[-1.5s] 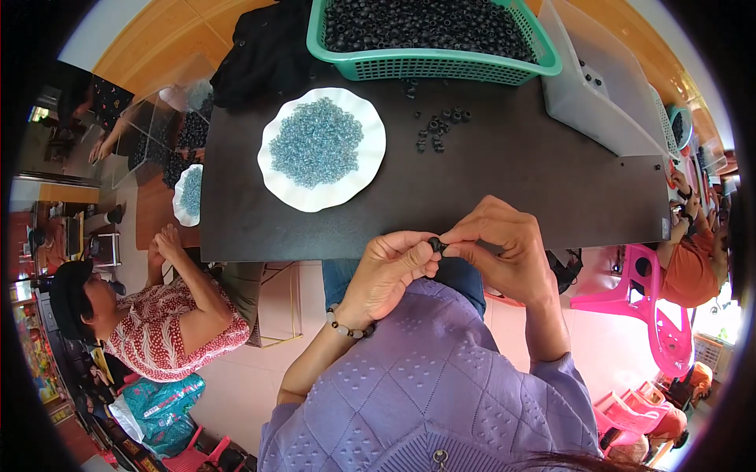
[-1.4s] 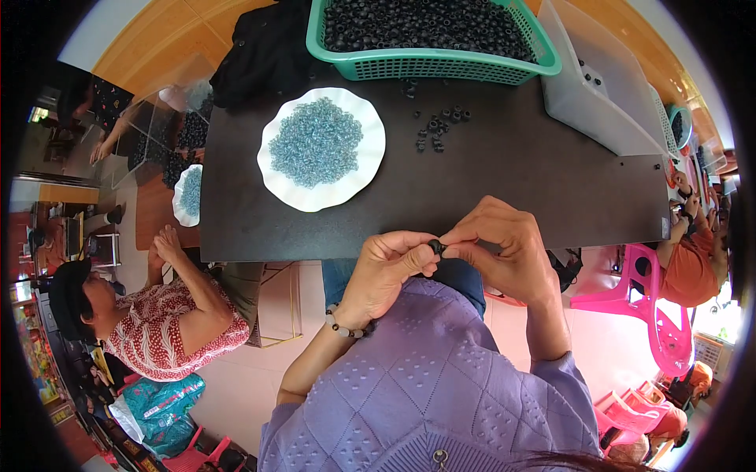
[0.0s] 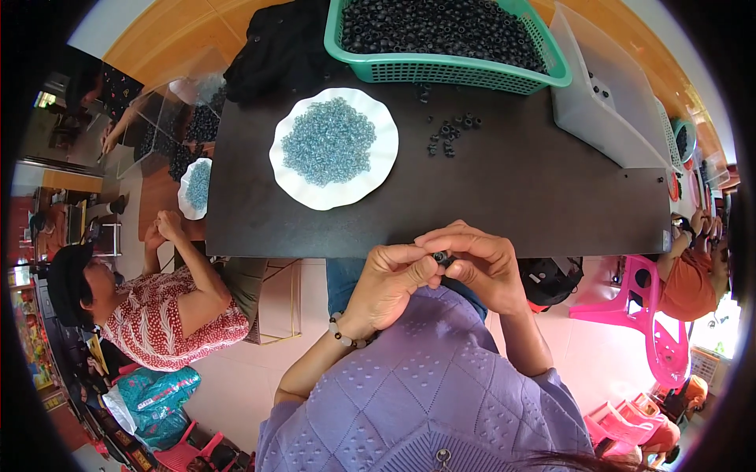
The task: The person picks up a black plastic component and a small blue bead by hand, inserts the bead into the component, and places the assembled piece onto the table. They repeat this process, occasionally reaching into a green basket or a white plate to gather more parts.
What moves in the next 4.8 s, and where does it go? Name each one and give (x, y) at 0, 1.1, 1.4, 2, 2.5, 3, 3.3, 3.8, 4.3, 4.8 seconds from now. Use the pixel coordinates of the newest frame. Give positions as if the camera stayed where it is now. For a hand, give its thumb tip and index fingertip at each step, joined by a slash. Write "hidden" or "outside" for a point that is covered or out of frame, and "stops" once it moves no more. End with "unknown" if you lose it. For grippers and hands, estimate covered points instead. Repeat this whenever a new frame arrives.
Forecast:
black plastic assembly: (442, 257) (447, 263) (469, 219) (605, 91) hidden hidden hidden hidden hidden hidden
handful of black plastic components: hidden hidden hidden hidden hidden hidden hidden (433, 20) (446, 20) (467, 94)
left hand: (425, 263)/(439, 257) (435, 263)/(444, 266) (443, 236)/(457, 232) (420, 223)/(432, 209) (419, 221)/(436, 210) stops
right hand: (449, 267)/(429, 246) (443, 267)/(435, 248) (474, 227)/(470, 207) (608, 99)/(612, 90) (493, 51)/(493, 48) (402, 30)/(424, 25) (404, 32)/(425, 35) (423, 21)/(437, 26) (433, 19)/(448, 26) (450, 86)/(468, 92)

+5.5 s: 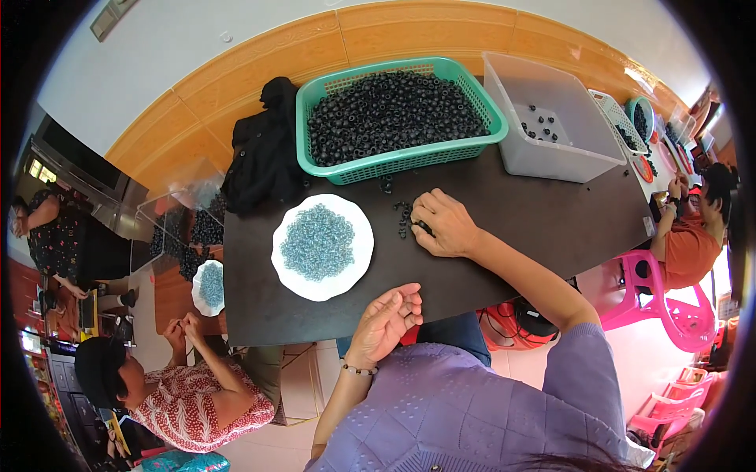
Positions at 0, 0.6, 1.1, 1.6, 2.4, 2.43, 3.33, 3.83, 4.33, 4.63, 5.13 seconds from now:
black plastic socket: hidden hidden hidden hidden (423, 255) (423, 255) (423, 255) (417, 290) (383, 310) (378, 307) (377, 303)
left hand: (396, 295)/(417, 286) (395, 294)/(416, 286) (396, 295)/(415, 288) (398, 295)/(417, 287) (407, 286)/(421, 269) (407, 287)/(421, 269) (409, 299)/(420, 274) (399, 294)/(417, 283) (374, 314)/(390, 308) (369, 310)/(385, 305) (369, 307)/(386, 303)
right hand: (418, 230)/(421, 221) (412, 236)/(407, 218) (409, 246)/(395, 207) (410, 243)/(393, 210) (455, 183)/(448, 169) (454, 184)/(447, 171) (434, 261)/(427, 241) (427, 295)/(421, 282) (393, 294)/(383, 278) (368, 252)/(364, 249) (361, 251)/(360, 250)

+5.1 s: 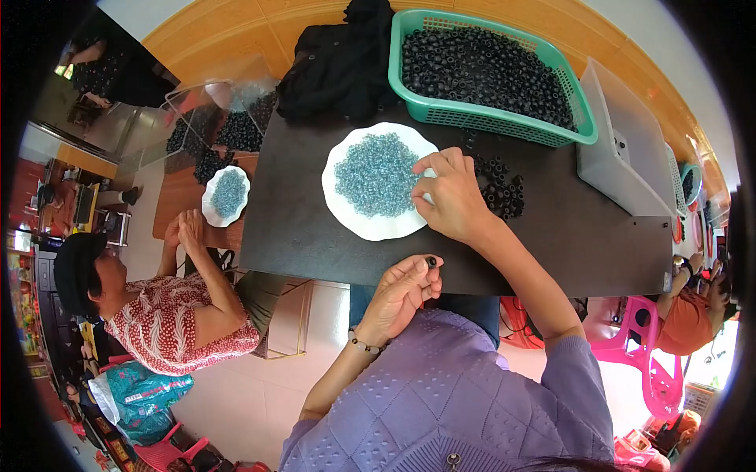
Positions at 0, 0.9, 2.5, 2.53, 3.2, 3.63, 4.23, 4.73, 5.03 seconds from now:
black plastic socket: (431, 261) (428, 257) (460, 264) (462, 264) (452, 258) (453, 256) (461, 264) (460, 267) (466, 270)
small blue bead: hidden (418, 180) (472, 264) (468, 266) (452, 258) (453, 256) (461, 264) (460, 267) (466, 270)
black plastic ring cap: hidden hidden hidden hidden hidden (523, 195) (520, 252) (511, 258) (506, 264)
left hand: (422, 262)/(439, 263) (418, 260)/(437, 259) (454, 267)/(467, 260) (455, 266)/(469, 260) (444, 258)/(457, 257) (443, 258)/(460, 255) (452, 263)/(468, 263) (449, 267)/(466, 267) (456, 270)/(472, 270)
right hand: (423, 199)/(422, 197) (428, 183)/(425, 178) (485, 268)/(486, 265) (488, 266)/(489, 264) (504, 182)/(501, 179) (529, 190)/(519, 190) (528, 244)/(517, 243) (520, 255)/(510, 250) (511, 262)/(506, 257)

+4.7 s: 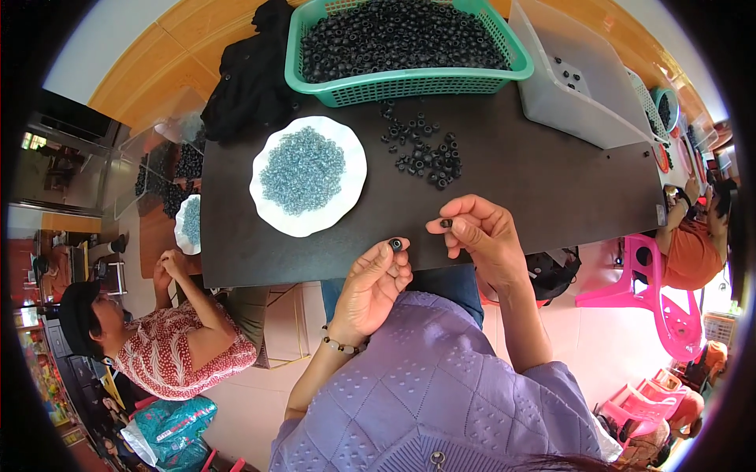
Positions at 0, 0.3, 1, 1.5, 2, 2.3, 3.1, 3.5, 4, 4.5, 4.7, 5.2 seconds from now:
black plastic socket: (396, 244) (402, 246) (407, 254) (408, 257) (409, 256) (408, 261) (414, 281) (415, 283) (425, 284) (431, 243) (434, 241) (585, 78)
black plastic ring cap: (446, 223) (442, 231) (415, 252) (414, 254) (415, 256) (414, 260) (423, 283) (421, 283) (427, 284) (435, 243) (437, 241) (585, 78)
left hand: (383, 246)/(404, 242) (389, 249)/(410, 245) (395, 257)/(414, 250) (399, 263)/(412, 251) (400, 260)/(415, 250) (401, 265)/(413, 255) (408, 281)/(420, 275) (411, 281)/(418, 281) (422, 286)/(420, 285) (422, 245)/(433, 247) (423, 249)/(433, 245) (403, 245)/(417, 225)
right hand: (455, 218)/(445, 215) (446, 228)/(441, 223) (425, 253)/(418, 244) (424, 255)/(418, 244) (424, 257)/(419, 246) (423, 259)/(420, 248) (426, 287)/(399, 267) (423, 287)/(403, 273) (426, 288)/(408, 274) (437, 259)/(419, 231) (438, 249)/(426, 230) (592, 83)/(592, 71)

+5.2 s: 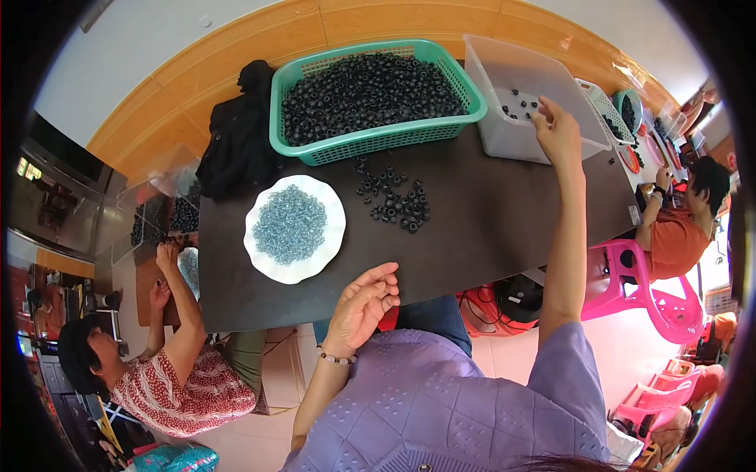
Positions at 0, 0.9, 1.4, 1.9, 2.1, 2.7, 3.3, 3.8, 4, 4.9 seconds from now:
black plastic socket: hidden (407, 207) (393, 245) (374, 287) (367, 286) (374, 296) (358, 299) (346, 306) (344, 305) (335, 302)
left hand: (382, 285)/(394, 266) (382, 281)/(395, 266) (370, 272)/(387, 263) (362, 286)/(379, 278) (351, 286)/(371, 282) (362, 294)/(376, 286) (350, 308)/(368, 296) (347, 313)/(352, 297) (343, 312)/(349, 298) (332, 307)/(343, 296)
right hand: (541, 108)/(540, 96) (414, 211)/(417, 202) (403, 251)/(404, 234) (384, 295)/(377, 276) (380, 294)/(368, 276) (382, 302)/(369, 285) (364, 276)/(349, 263) (340, 219)/(340, 214) stops

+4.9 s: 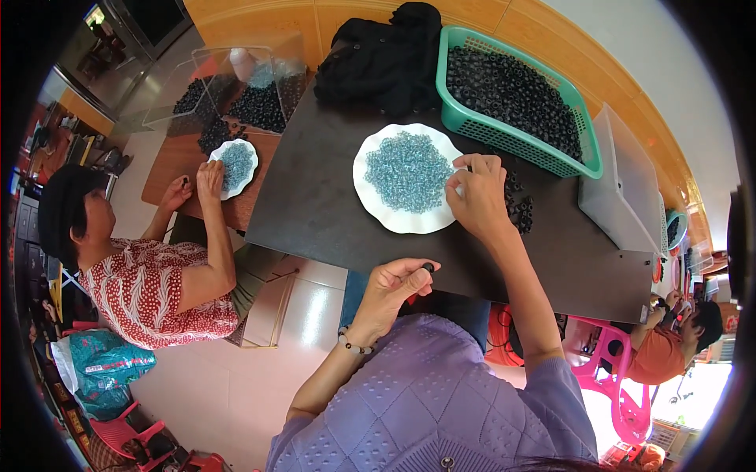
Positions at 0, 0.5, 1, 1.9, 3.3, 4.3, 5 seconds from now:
black plastic socket: (428, 268) (429, 267) (426, 265) (426, 265) (440, 267) (453, 267) (455, 276)
small blue bead: hidden hidden hidden (446, 189) (447, 267) hidden (461, 276)
left hand: (426, 272)/(435, 266) (425, 272)/(436, 266) (422, 269)/(434, 265) (421, 267)/(434, 265) (433, 274)/(441, 264) (447, 274)/(460, 274) (444, 278)/(457, 280)
right hand: (455, 188)/(455, 187) (452, 188)/(454, 183) (458, 191)/(459, 186) (460, 194)/(454, 189) (460, 272)/(444, 245) (459, 275)/(462, 268) (463, 286)/(464, 267)

